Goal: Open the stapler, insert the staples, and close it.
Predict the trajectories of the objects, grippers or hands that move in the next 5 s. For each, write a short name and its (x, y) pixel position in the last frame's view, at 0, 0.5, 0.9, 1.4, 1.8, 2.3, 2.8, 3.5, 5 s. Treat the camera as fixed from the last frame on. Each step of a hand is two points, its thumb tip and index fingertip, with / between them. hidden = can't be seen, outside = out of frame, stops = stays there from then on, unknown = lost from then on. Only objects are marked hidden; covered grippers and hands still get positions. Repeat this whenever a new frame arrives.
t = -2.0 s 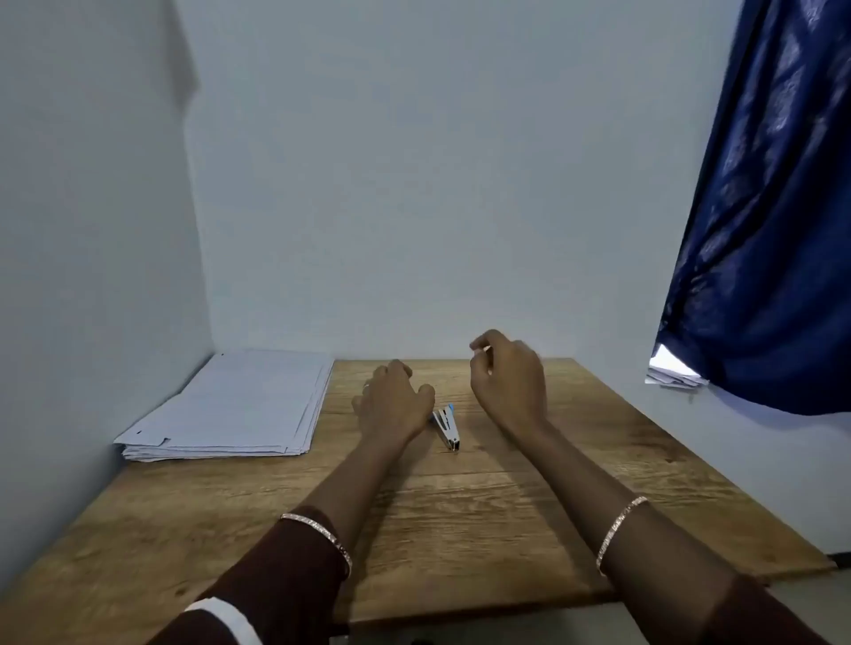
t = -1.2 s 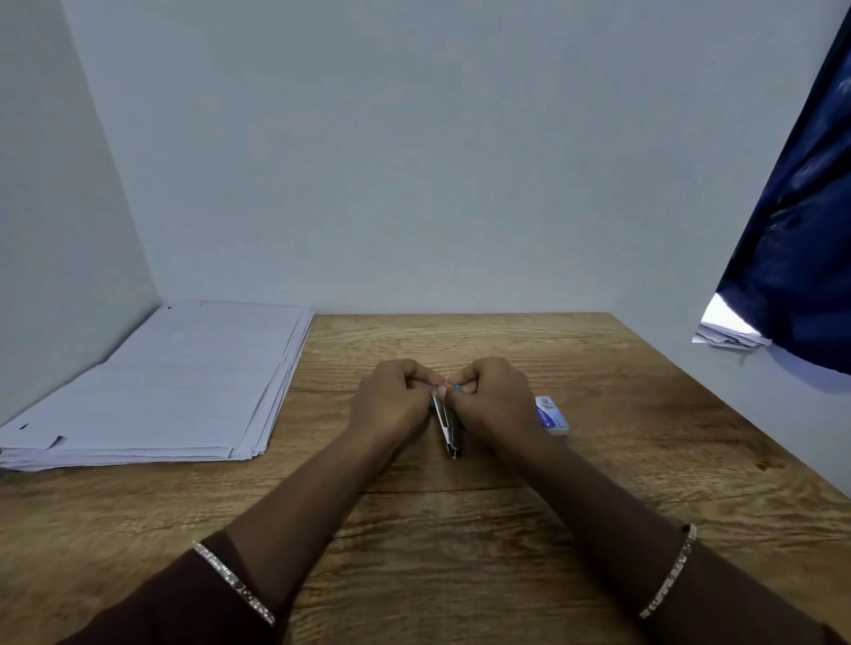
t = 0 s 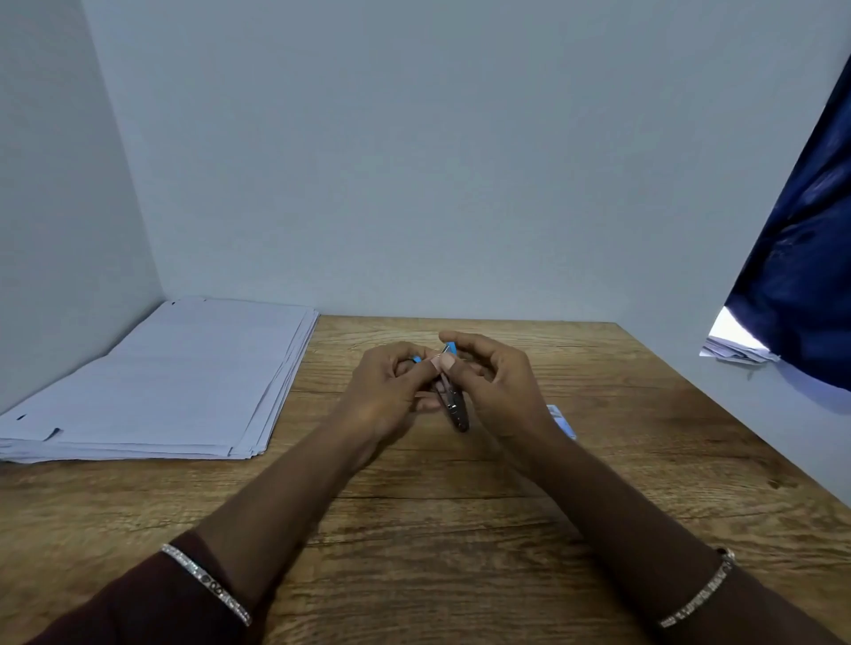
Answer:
blue and silver stapler: (449, 390) (439, 382) (431, 383) (397, 369) (397, 374) (453, 407) (448, 408) (444, 419) (451, 440)
left hand: (438, 360)/(442, 368) (444, 345)/(436, 358) (406, 332)/(416, 342) (374, 323)/(401, 317) (380, 319)/(403, 307) (434, 330)/(460, 324) (423, 339)/(451, 334) (403, 365)/(431, 365) (428, 363)/(456, 370)
right hand: (443, 358)/(442, 336) (446, 355)/(446, 338) (461, 340)/(462, 330) (429, 380)/(445, 369) (402, 434)/(425, 424) (448, 342)/(434, 323) (439, 356)/(431, 344) (437, 357)/(447, 364) (443, 382)/(443, 372)

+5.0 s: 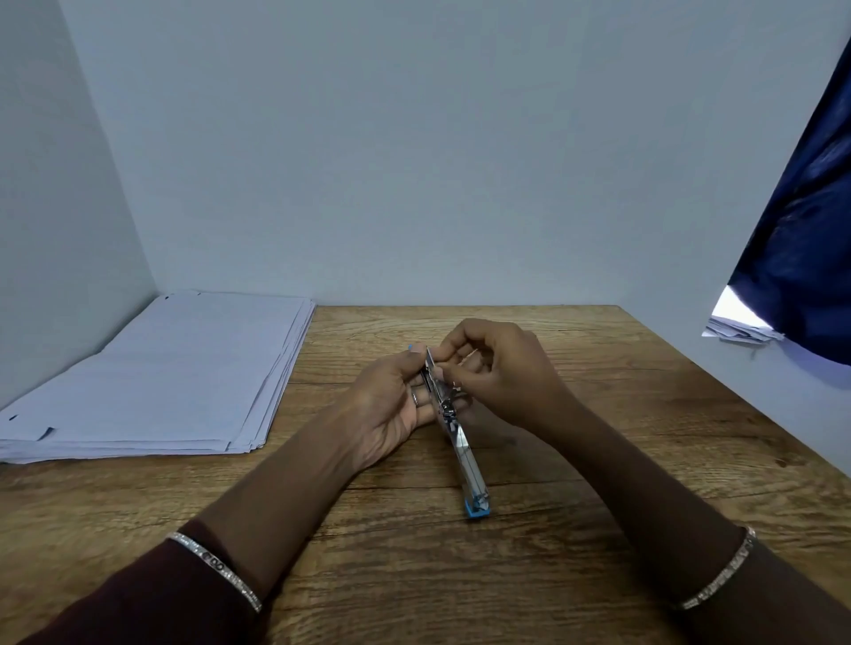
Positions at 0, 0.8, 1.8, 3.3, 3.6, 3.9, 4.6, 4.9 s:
blue and silver stapler: (452, 428) (406, 403) (404, 396) (396, 418) (398, 427) (397, 427) (398, 424) (399, 432)
left hand: (428, 351)/(455, 357) (450, 346)/(420, 369) (401, 279)/(436, 319) (420, 310)/(439, 356) (435, 316)/(451, 376) (439, 321)/(451, 385) (409, 316)/(429, 353) (418, 322)/(429, 362)
right hand: (443, 370)/(443, 360) (437, 394)/(419, 392) (416, 369)/(431, 343) (420, 389)/(414, 386) (424, 399)/(424, 396) (429, 388)/(432, 387) (494, 417)/(489, 409) (488, 415)/(470, 413)

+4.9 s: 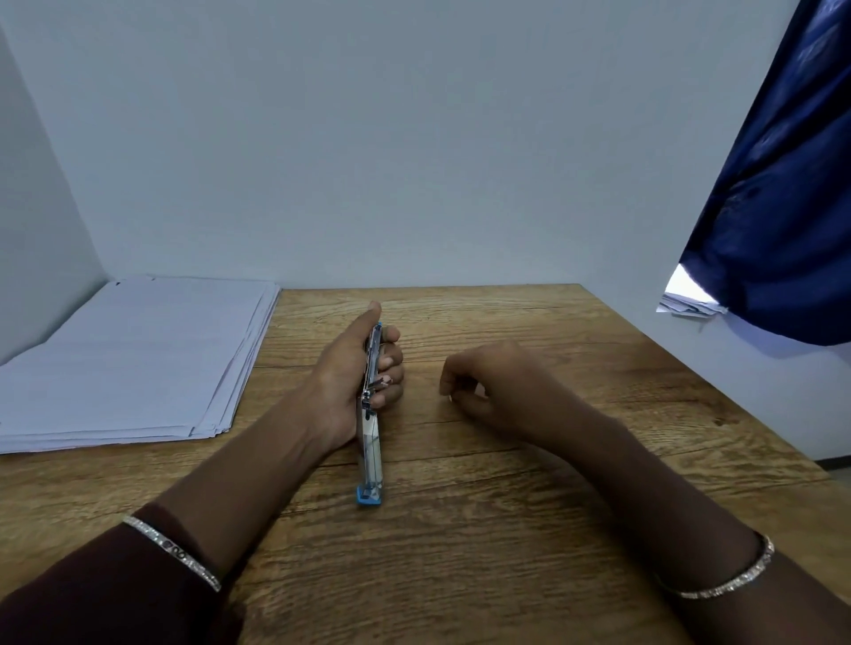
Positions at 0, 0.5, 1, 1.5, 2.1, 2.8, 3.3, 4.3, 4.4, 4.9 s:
blue and silver stapler: (368, 410) (369, 418) (372, 418) (378, 418) (389, 422) (393, 422) (394, 424) (395, 430) stops
small blue staple box: hidden (519, 384) (487, 337) (452, 336) (448, 335) (457, 331) (458, 340) (467, 348) stops
left hand: (385, 301)/(397, 340) (411, 320)/(401, 346) (431, 341)/(437, 332) (429, 339)/(422, 330) (445, 355)/(431, 325) (441, 348)/(435, 320) (440, 355)/(438, 322) (449, 363)/(449, 337) stops
right hand: (455, 390)/(438, 389) (514, 366)/(541, 380) (475, 356)/(484, 336) (452, 356)/(479, 331) (454, 353)/(455, 344) (473, 343)/(488, 333) (463, 351)/(446, 324) (453, 347)/(451, 344) (456, 343)/(452, 341) (455, 335)/(452, 331)

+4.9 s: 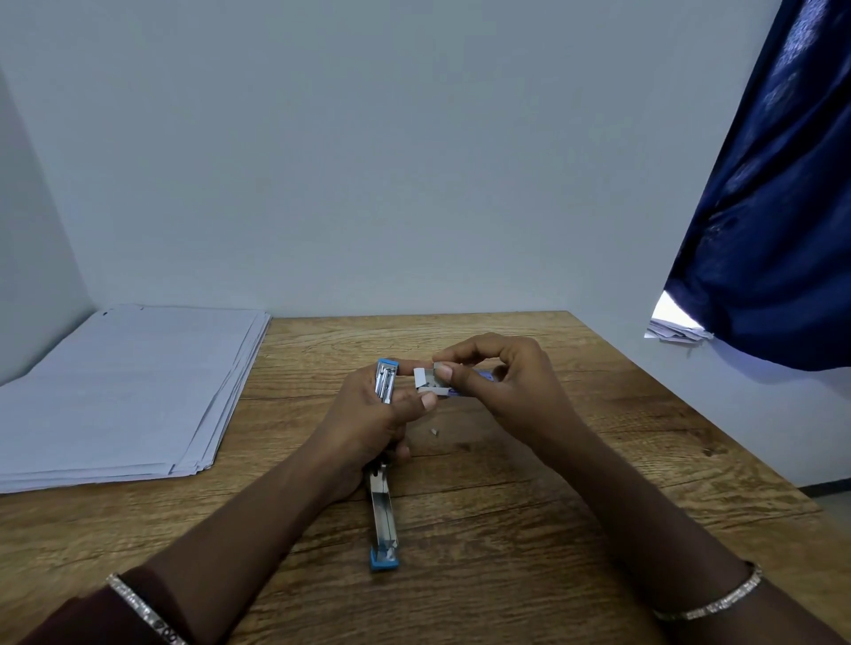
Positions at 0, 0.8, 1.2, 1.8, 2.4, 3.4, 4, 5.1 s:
blue and silver stapler: (378, 465) (378, 464) (378, 467) (375, 462) (390, 453) (410, 460) stops
small blue staple box: (452, 382) (451, 370) (441, 376) (508, 404) (505, 410) stops
short strip of staples: (435, 366) hidden hidden hidden (470, 358) (398, 410) (393, 413) hidden
left hand: (436, 394)/(437, 368) (424, 366)/(428, 351) (420, 368)/(431, 365) (397, 348)/(427, 377) (386, 337)/(400, 370) (386, 347)/(407, 383) (380, 356)/(399, 386) (373, 356)/(396, 383)
right hand: (443, 366)/(440, 362) (475, 362)/(469, 357) (458, 365)/(453, 361) (515, 386)/(508, 385) (476, 359)/(473, 352) (411, 421)/(404, 403) (405, 418)/(397, 400) (436, 402)/(400, 394)

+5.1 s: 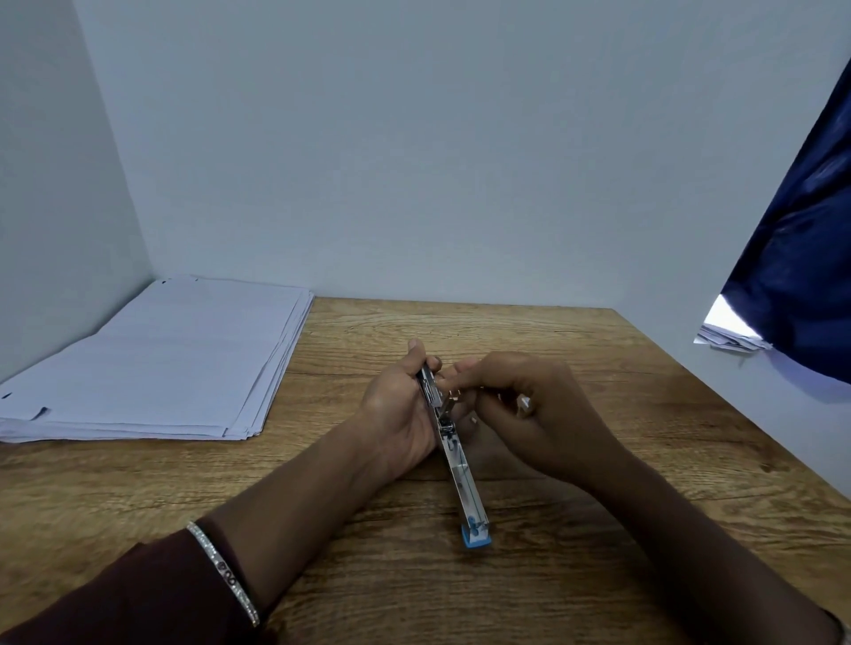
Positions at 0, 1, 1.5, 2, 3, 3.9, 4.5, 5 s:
blue and silver stapler: (449, 442) (447, 445) (449, 447) (450, 447) (471, 436) (476, 438) (463, 413) (447, 369)
left hand: (417, 340)/(440, 368) (426, 350)/(479, 363) (429, 351)/(482, 373) (428, 352)/(482, 371) (416, 337)/(455, 345) (421, 343)/(476, 345) (404, 325)/(437, 331) (415, 323)/(481, 334)
right hand: (480, 391)/(445, 379) (477, 411)/(437, 376) (475, 407)/(431, 365) (476, 408)/(435, 367) (446, 367)/(443, 378) (445, 375)/(452, 367) (455, 412)/(460, 363) (460, 374)/(457, 344)

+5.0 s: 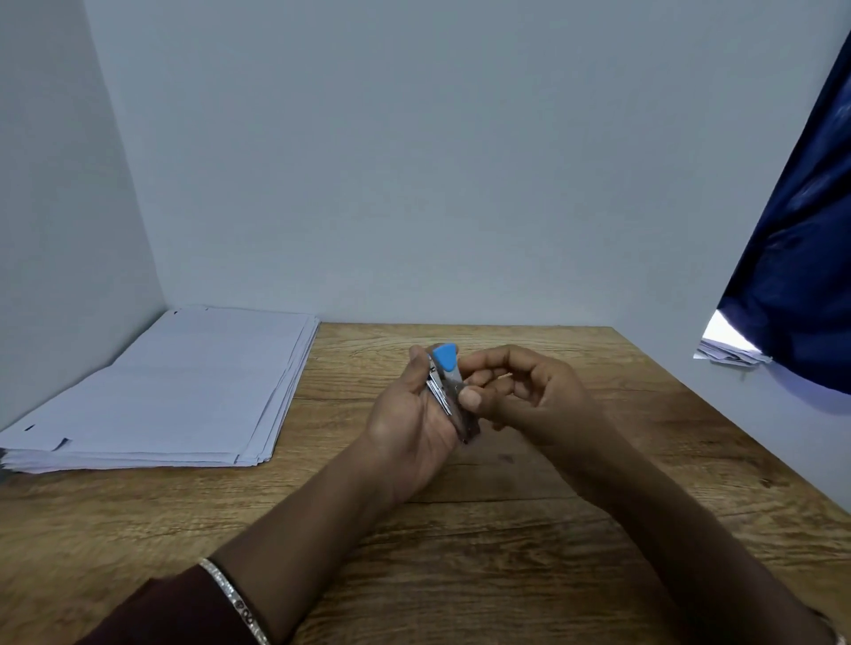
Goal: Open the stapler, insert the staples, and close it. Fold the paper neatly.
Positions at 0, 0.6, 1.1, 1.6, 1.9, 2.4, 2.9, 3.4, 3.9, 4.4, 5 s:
blue and silver stapler: (452, 392) (469, 394) (456, 403) (465, 454) (437, 466) (463, 471) stops
white sheet of paper with printed side: (186, 379) (186, 379) (186, 379) (186, 379) (186, 379) (177, 372) (200, 340) (313, 454) (303, 586) (299, 561) (310, 523)
left hand: (421, 349)/(484, 358) (465, 330)/(494, 355) (428, 327)/(424, 337) (283, 452)/(256, 404) (252, 446)/(246, 402) (208, 411)/(218, 413) (142, 360)/(97, 309) (206, 499)/(207, 492) outside outside (222, 634)/(188, 640)
right hand: (465, 398)/(461, 369) (467, 388)/(457, 418) (451, 423)/(458, 417) (449, 471)/(461, 461) (412, 452)/(426, 429) (258, 431)/(251, 386) (305, 314)/(306, 328) (477, 460)/(467, 465) outside outside (403, 597)/(412, 567)

